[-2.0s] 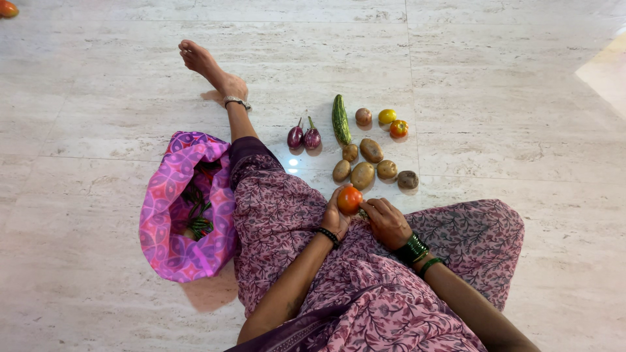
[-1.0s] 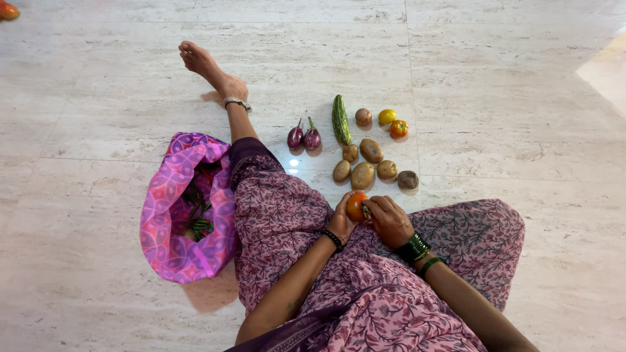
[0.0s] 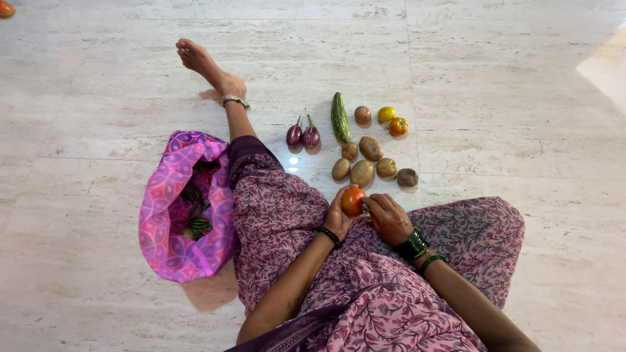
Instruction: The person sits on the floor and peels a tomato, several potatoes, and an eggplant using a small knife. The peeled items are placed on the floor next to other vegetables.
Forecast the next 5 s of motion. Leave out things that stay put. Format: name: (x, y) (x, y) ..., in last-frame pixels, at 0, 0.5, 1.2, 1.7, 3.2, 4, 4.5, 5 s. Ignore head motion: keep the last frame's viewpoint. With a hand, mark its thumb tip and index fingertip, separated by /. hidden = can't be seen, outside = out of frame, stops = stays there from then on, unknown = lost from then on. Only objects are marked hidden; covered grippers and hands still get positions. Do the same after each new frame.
large red-orange tomato: (353, 201) (359, 207) (358, 202) (386, 186) (412, 146) stops
small dark peeling tool: (365, 207) (366, 207) (387, 199) (400, 193) hidden (429, 157) stops
left hand: (343, 191)/(354, 186) (353, 196)/(364, 193) (349, 194)/(361, 186) (345, 188)/(361, 179) (217, 226)/(227, 220) (182, 244)/(188, 241) (185, 225)/(196, 217) (216, 205)/(227, 202)
right hand: (370, 210)/(364, 196) (369, 213)/(366, 196) (357, 221)/(362, 188) (379, 192)/(390, 175) (414, 158)/(421, 144) (419, 166)/(429, 149) stops

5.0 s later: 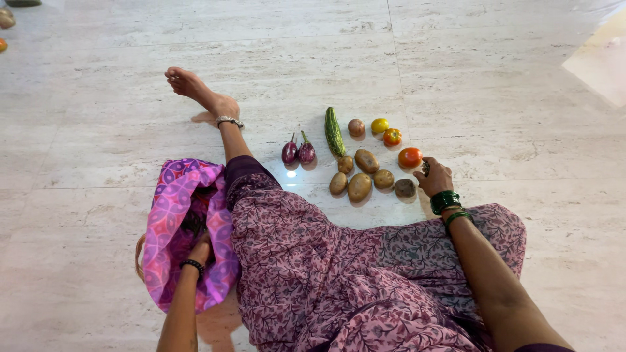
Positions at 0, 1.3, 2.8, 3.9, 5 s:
oval light brown potato: hidden (237, 226) (358, 214) (355, 216) (361, 222)
small dark peeling tool: (425, 167) (424, 170) (396, 201) (354, 231) (367, 218)
left hand: (213, 227)/(225, 223) (215, 262)/(230, 231) (350, 204)/(362, 200) (348, 207)/(361, 205) (357, 210)/(369, 210)
right hand: (414, 173)/(424, 158) (411, 173)/(421, 160) (393, 200)/(393, 190) (362, 239)/(354, 223) (371, 220)/(366, 209)

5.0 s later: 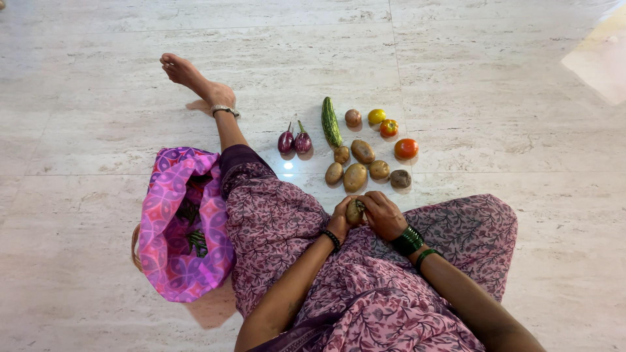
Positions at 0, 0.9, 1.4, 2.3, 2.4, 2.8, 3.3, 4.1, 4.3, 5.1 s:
small dark peeling tool: (360, 206) (352, 219) (352, 217) (361, 207) (357, 210) (361, 205) (358, 208) (359, 209) (353, 217) (358, 207)
right hand: (364, 209)/(359, 197) (355, 224)/(349, 210) (357, 221)/(351, 208) (365, 208)/(359, 196) (363, 214)/(357, 200) (366, 207)/(359, 195) (362, 216)/(357, 199) (366, 212)/(357, 197) (358, 220)/(351, 207) (364, 209)/(357, 196)

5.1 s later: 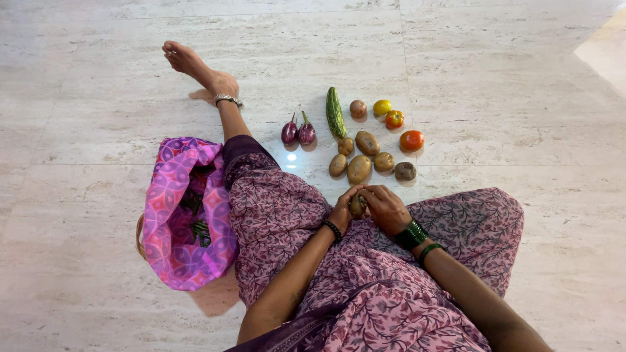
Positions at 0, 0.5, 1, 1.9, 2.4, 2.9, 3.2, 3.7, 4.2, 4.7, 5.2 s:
small dark peeling tool: (362, 200) (359, 207) (360, 205) (355, 213) (354, 212) (355, 212) (365, 201) (357, 210) stops
left hand: (353, 190)/(365, 187) (352, 191)/(365, 183) (352, 191)/(362, 183) (349, 189)/(360, 184) (349, 190)/(360, 187) (348, 188)/(357, 183) (353, 191)/(366, 190) (350, 190)/(361, 185) (349, 188)/(360, 182) (347, 186)/(359, 179) (346, 186)/(356, 176)
right hand: (368, 203)/(361, 189) (363, 211)/(358, 197) (364, 210)/(359, 195) (360, 219)/(353, 203) (360, 218)/(353, 204) (360, 219)/(353, 203) (371, 201)/(362, 187) (363, 215)/(355, 199) (358, 221)/(352, 204) (361, 217)/(351, 200) (364, 212)/(355, 200)

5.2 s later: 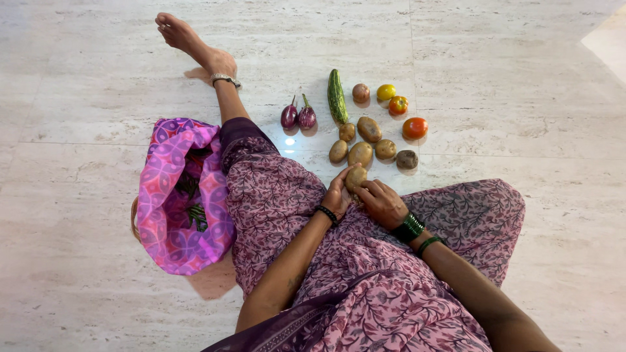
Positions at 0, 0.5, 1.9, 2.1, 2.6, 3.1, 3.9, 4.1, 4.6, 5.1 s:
left hand: (346, 172)/(357, 162) (350, 175)/(361, 165) (353, 177)/(364, 171) stops

